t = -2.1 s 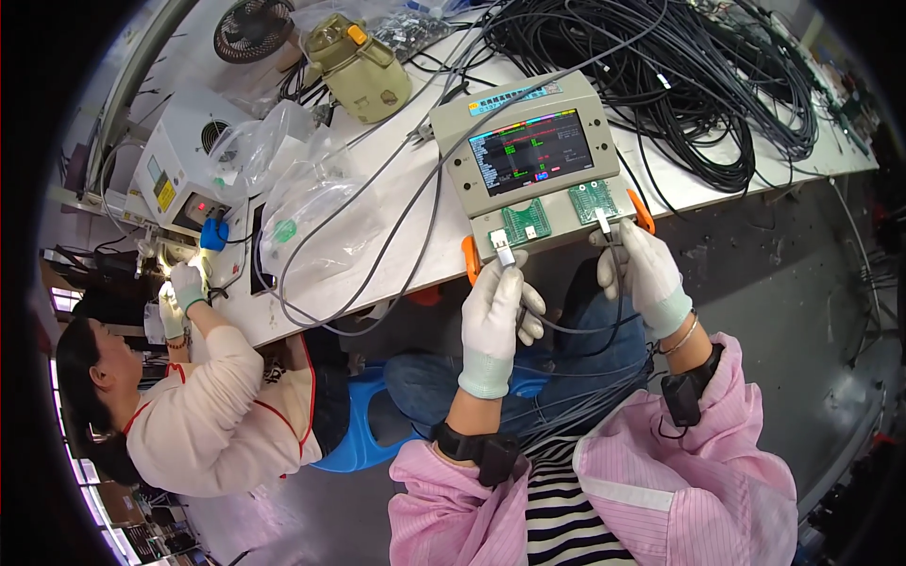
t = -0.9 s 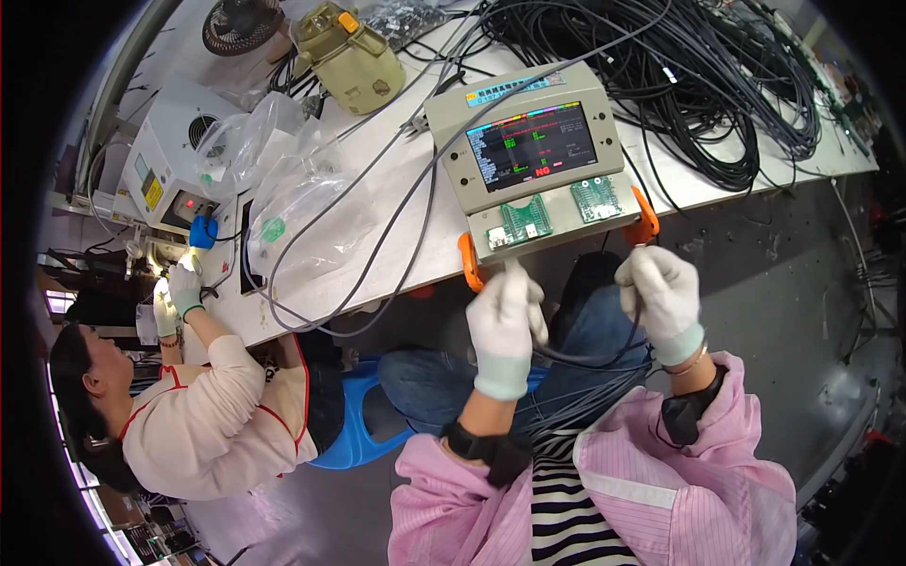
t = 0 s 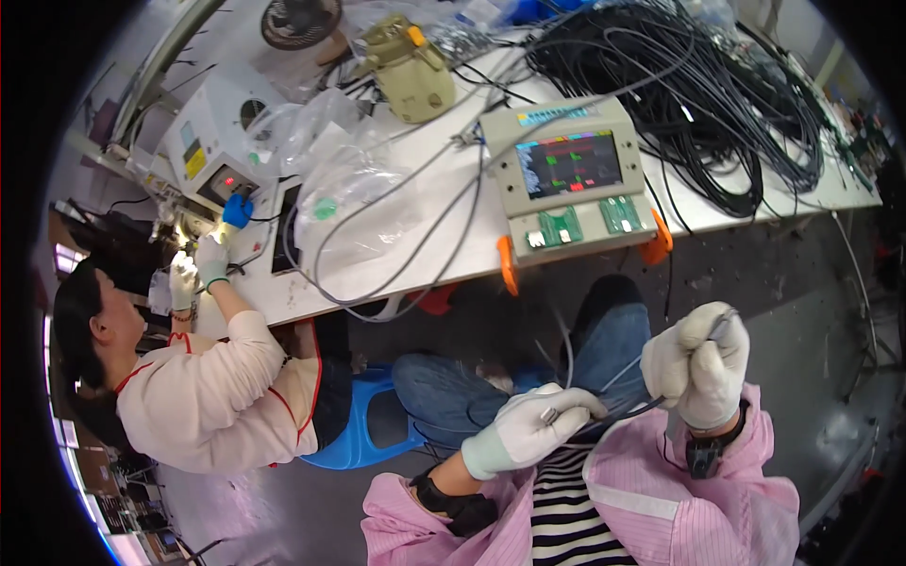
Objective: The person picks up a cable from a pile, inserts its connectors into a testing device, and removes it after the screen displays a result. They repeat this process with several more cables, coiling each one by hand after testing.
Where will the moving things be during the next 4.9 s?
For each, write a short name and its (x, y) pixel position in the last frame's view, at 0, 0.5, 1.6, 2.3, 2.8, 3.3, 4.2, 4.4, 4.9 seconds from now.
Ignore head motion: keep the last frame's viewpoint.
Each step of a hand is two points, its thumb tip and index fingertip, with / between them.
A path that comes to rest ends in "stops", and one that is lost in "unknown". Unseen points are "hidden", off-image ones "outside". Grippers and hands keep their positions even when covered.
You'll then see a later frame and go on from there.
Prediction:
gray USB cable: (623, 415) (530, 373) (544, 375) (592, 398) (597, 379) (612, 342) (576, 388) (559, 444) (539, 435)
left hand: (582, 415)/(592, 410) (551, 432)/(550, 423) (490, 377)/(499, 383) (586, 433)/(563, 420) (576, 403)/(562, 393) (447, 444)/(435, 435) (412, 497)/(409, 479) (480, 494)/(478, 469) (433, 481)/(423, 465)
right hand: (688, 340)/(667, 330) (560, 374)/(565, 375) (582, 378)/(597, 377) (611, 366)/(587, 354) (578, 403)/(569, 389) (808, 233)/(788, 219) (821, 265)/(796, 264) (710, 350)/(643, 361) (694, 349)/(661, 380)

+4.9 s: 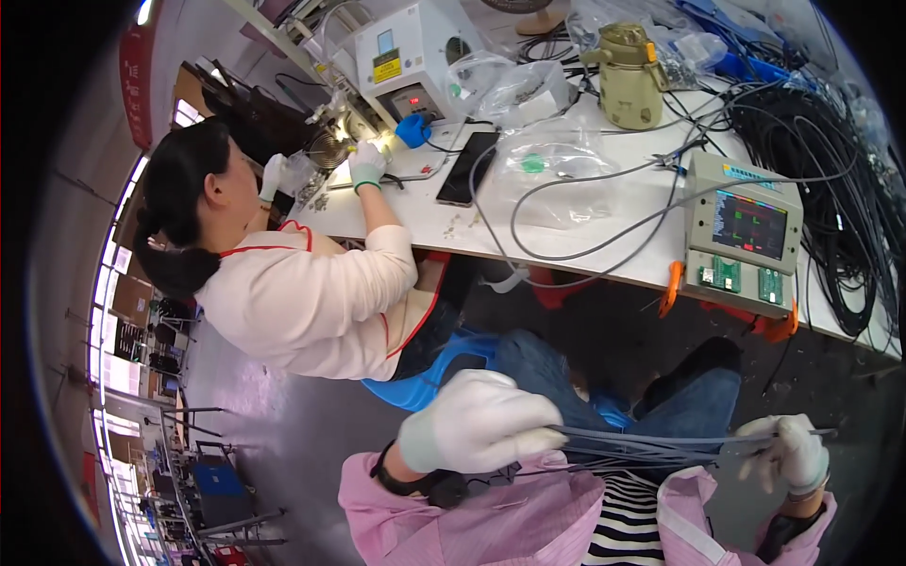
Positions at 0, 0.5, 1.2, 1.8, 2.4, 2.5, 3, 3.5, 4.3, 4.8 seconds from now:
gray USB cable: (651, 441) (759, 409) (714, 119) (745, 128) hidden hidden hidden hidden hidden hidden
gray USB cable: hidden hidden hidden hidden (873, 250) (900, 266) (846, 402) (823, 354) (782, 400) (690, 398)
left hand: (548, 447)/(547, 428) (486, 376)/(494, 370) (531, 173)/(530, 167) (579, 218)/(578, 174) (594, 283)/(606, 242) (605, 295)/(626, 250) (627, 310)/(657, 266) (723, 402)/(727, 387) (368, 383)/(367, 375) (491, 371)/(489, 380)

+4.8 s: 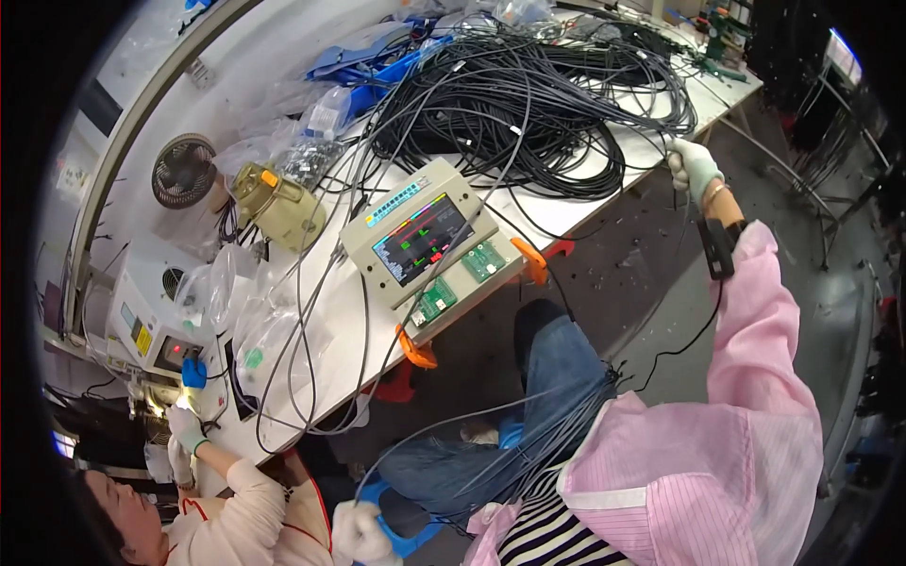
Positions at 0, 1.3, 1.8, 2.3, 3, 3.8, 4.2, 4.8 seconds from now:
gray USB cable: (503, 406) (499, 408) (508, 346) (522, 413) (493, 400) (513, 398) (499, 403) (492, 404)
left hand: (367, 512)/(375, 517) (450, 395)/(468, 387) (464, 355)/(469, 369) (441, 346)/(449, 357) (442, 335)/(451, 351) (435, 339)/(447, 347) (439, 356)/(412, 338) (430, 310)/(383, 291)
right hand: (676, 135)/(680, 150) (533, 425)/(532, 422) (561, 327)/(550, 317) (541, 351)/(533, 356) (536, 472)/(521, 452) (511, 275)/(513, 308) (505, 268)/(506, 299) (505, 271)/(504, 303)

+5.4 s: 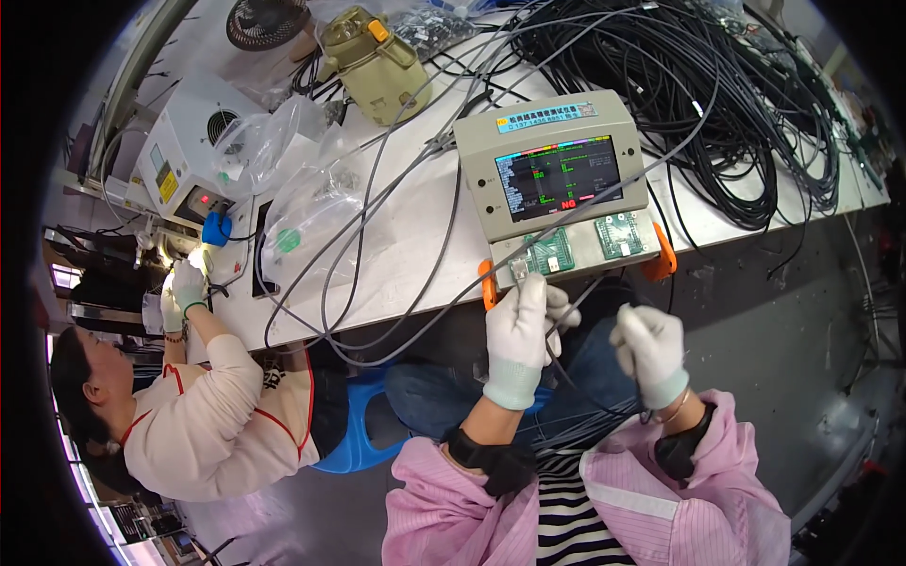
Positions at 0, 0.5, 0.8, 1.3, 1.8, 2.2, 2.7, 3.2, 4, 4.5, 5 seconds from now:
gray USB cable: (587, 399) (584, 422) (555, 463) (568, 458) (569, 463) (529, 430) (531, 434) (540, 416) (544, 424) (560, 412) (576, 411)
left hand: (529, 278)/(559, 305) (573, 437)/(580, 415) (551, 440)/(551, 423) (547, 440)/(570, 438) (557, 485)/(536, 480) (524, 447)/(515, 427) (528, 426)/(514, 410) (541, 411)/(520, 406) (525, 430)/(533, 402) (539, 420)/(515, 374) (566, 458)/(561, 386)
right hand: (625, 304)/(619, 340) (623, 413)/(611, 400) (622, 445)/(609, 430) (630, 476)/(617, 473) (541, 430)/(544, 417) (529, 406)/(550, 426) (531, 403)/(549, 428) (532, 375)/(550, 416) (548, 413)/(542, 413) (533, 423)/(532, 414) (568, 426)/(525, 383)

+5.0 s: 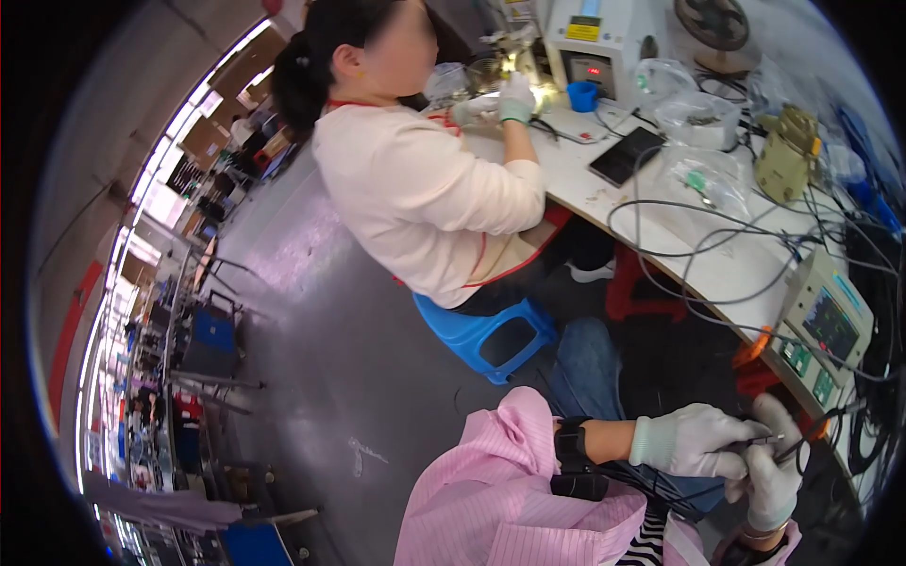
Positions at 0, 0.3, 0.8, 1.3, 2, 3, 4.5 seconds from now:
gray USB cable: (772, 443) (768, 496) (770, 496) (754, 480) (876, 282) (862, 251) hidden
left hand: (735, 471)/(767, 426) (734, 491)/(730, 509) (753, 509)/(740, 505) (620, 427)/(615, 418) (623, 287)/(633, 284) (714, 340)/(725, 325) (690, 329)/(686, 320)

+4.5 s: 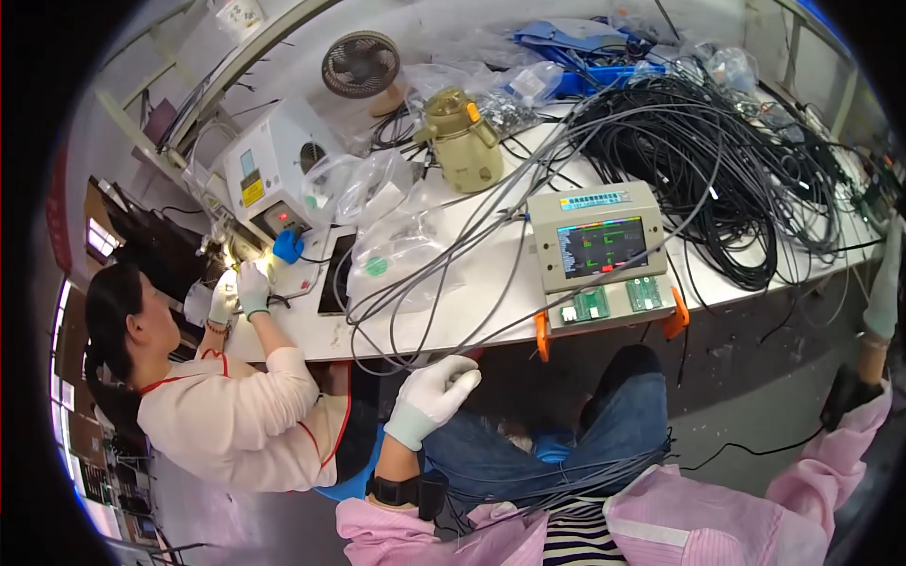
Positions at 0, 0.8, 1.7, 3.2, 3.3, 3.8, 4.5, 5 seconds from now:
gray USB cable: (849, 248) (693, 445) (416, 403) (494, 459) (506, 454) (525, 436) (614, 424) (590, 378)
left hand: (474, 377)/(471, 368) (585, 422)/(581, 405) (285, 483)/(290, 483) (357, 488)/(350, 487) (356, 497)/(353, 497) (418, 480)/(399, 465) (583, 429)/(592, 427) (574, 416)/(575, 404)
right hand: (899, 222)/(890, 214) (738, 407)/(727, 403) (638, 409)/(636, 401) (664, 429)/(682, 421) (677, 414)/(691, 407) (665, 422)/(679, 418) (650, 385)/(631, 355) (590, 389)/(583, 398)

